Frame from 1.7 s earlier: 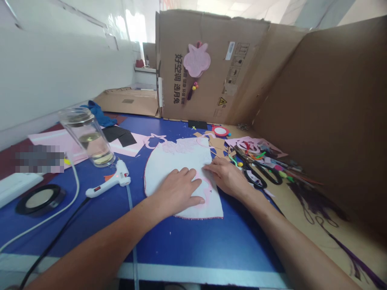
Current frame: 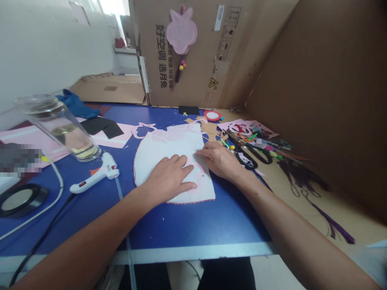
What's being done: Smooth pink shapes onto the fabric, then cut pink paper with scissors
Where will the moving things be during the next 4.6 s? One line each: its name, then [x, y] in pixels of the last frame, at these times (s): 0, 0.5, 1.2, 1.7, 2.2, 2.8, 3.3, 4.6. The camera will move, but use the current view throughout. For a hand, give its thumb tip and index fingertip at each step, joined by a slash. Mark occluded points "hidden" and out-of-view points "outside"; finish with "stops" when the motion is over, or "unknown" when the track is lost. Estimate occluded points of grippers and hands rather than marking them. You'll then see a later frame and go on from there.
right hand: [206, 155]/[196, 156] [194, 162]/[189, 162] [194, 163]/[189, 163] stops

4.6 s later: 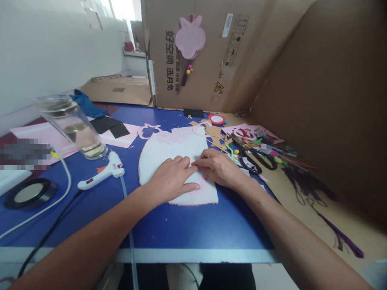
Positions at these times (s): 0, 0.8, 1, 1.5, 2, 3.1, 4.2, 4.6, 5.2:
left hand: [196, 186]/[193, 172] [176, 156]/[186, 153] [173, 160]/[185, 153] [171, 157]/[181, 151] [172, 152]/[179, 150] [174, 156]/[183, 155] stops

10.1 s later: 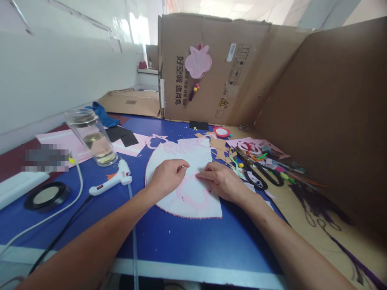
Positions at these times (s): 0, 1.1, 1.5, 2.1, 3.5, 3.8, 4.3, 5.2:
left hand: [182, 169]/[189, 169] [183, 168]/[190, 168] [182, 168]/[190, 168] [181, 166]/[189, 165] [179, 164]/[187, 163] [179, 165]/[187, 164] [179, 164]/[186, 163] [174, 165]/[180, 163]
right hand: [211, 179]/[197, 179] [208, 178]/[197, 178] [207, 178]/[197, 178] [207, 179]/[197, 179] [209, 178]/[197, 178] [208, 178]/[197, 177] [215, 169]/[207, 169] [220, 171]/[210, 175]

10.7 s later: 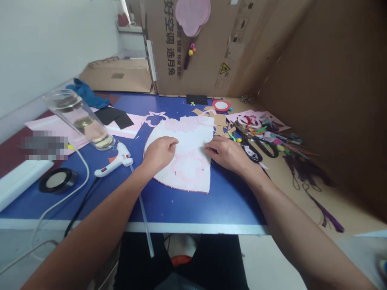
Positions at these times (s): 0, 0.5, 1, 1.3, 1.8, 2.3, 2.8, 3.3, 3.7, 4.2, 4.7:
left hand: [172, 145]/[179, 144] [171, 146]/[179, 144] [173, 145]/[181, 144] [175, 149]/[188, 147] [171, 148]/[182, 147] [171, 148]/[181, 149] [172, 149]/[182, 149] [173, 149]/[182, 149] [173, 149]/[182, 149] [172, 148]/[183, 148] [178, 153]/[184, 148]
right hand: [208, 149]/[207, 153] [209, 149]/[206, 153] [209, 149]/[206, 153] [210, 149]/[206, 152] [197, 168]/[184, 169] [194, 172]/[182, 177] [189, 182]/[179, 189] [186, 184]/[178, 192] [183, 185]/[177, 193] [201, 159]/[192, 161] [205, 156]/[206, 159]

